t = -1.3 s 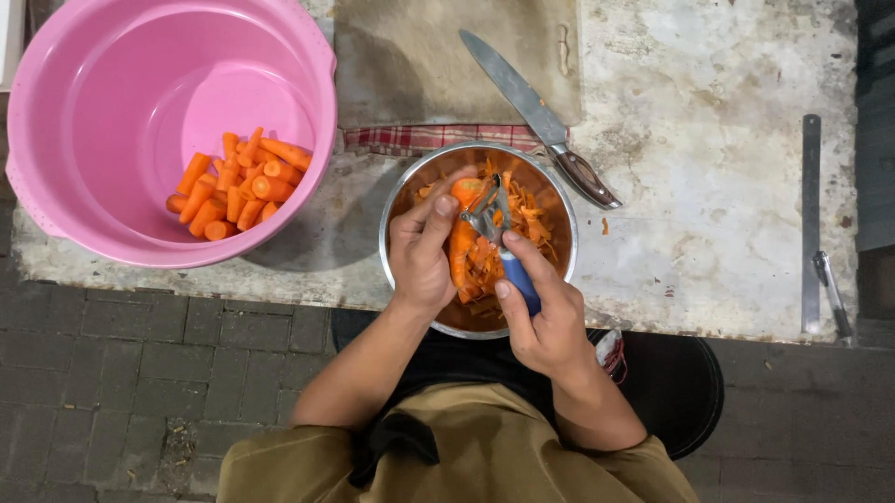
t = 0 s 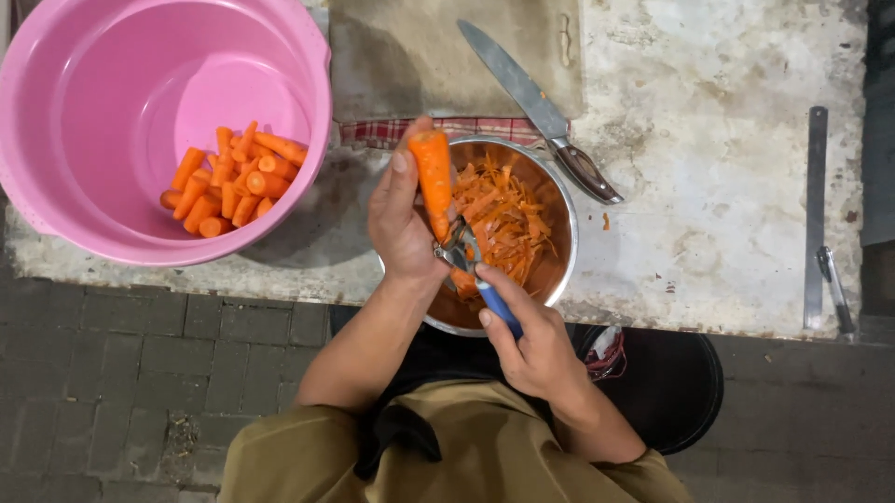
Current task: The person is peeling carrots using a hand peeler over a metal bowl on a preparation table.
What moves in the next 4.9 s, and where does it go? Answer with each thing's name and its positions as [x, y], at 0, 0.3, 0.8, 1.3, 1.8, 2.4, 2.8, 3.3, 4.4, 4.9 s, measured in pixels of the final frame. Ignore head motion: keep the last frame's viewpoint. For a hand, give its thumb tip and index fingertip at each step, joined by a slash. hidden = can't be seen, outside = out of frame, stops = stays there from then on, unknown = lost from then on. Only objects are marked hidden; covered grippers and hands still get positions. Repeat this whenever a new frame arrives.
whole carrot: [435, 182] [398, 163] [447, 204] [452, 223] [437, 196] [414, 176] [403, 163] [457, 207] [441, 211] [441, 203]
blue-handled peeler: [480, 281] [488, 295] [513, 255] [493, 240] [470, 259] [474, 285] [492, 304] [513, 208] [483, 250] [476, 256]
left hand: [392, 155]/[412, 120] [354, 132]/[388, 93] [422, 167]/[447, 135] [437, 180]/[448, 152] [407, 164]/[423, 134] [378, 148]/[401, 112] [357, 133]/[387, 93] [422, 176]/[447, 141] [420, 178]/[432, 145] [405, 163]/[417, 135]
right hand: [488, 314]/[477, 268] [504, 324]/[491, 284] [522, 292]/[520, 241] [499, 272]/[496, 221] [476, 291]/[473, 244] [486, 316]/[473, 270] [511, 334]/[497, 290] [476, 255]/[529, 187] [497, 279]/[483, 238] [482, 284]/[472, 242]

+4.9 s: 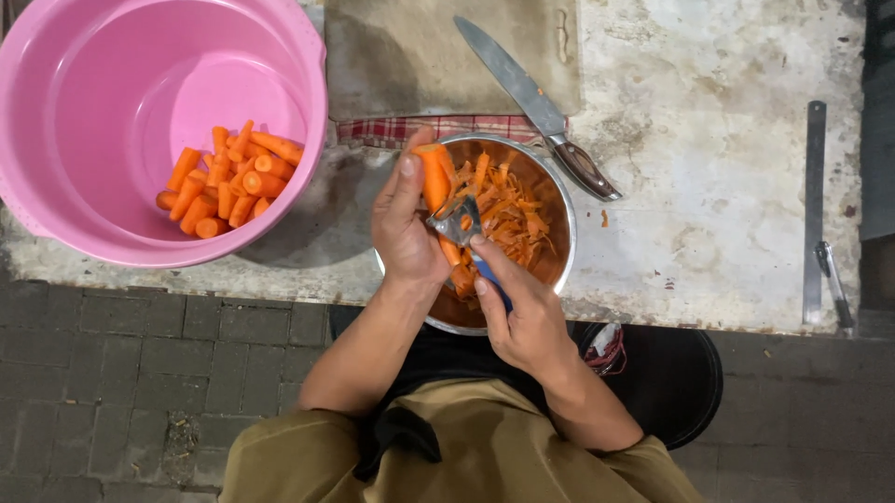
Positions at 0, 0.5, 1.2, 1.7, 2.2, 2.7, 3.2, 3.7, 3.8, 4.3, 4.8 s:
whole carrot: [439, 200] [416, 172] [460, 214] [463, 222] [444, 206] [411, 168] [446, 197] [448, 205] [441, 196] [426, 177] [410, 171]
blue-handled peeler: [474, 253] [477, 283] [524, 249] [507, 240] [480, 260] [474, 280] [524, 240] [477, 233] [472, 245] [476, 266] [532, 254]
left hand: [402, 160]/[414, 131] [365, 127]/[393, 94] [447, 177]/[464, 145] [454, 184]/[466, 155] [417, 164]/[432, 134] [362, 132]/[391, 95] [413, 156]/[444, 130] [412, 161]/[432, 137] [406, 157]/[425, 132] [385, 146]/[405, 119] [368, 128]/[400, 99]
right hand: [480, 281]/[470, 239] [487, 307]/[473, 267] [532, 282]/[526, 237] [514, 271]/[512, 222] [486, 286]/[482, 241] [486, 310]/[473, 269] [528, 274]/[528, 227] [482, 265]/[479, 215] [479, 273]/[475, 225] [484, 296]/[474, 250] [535, 287]/[537, 237]

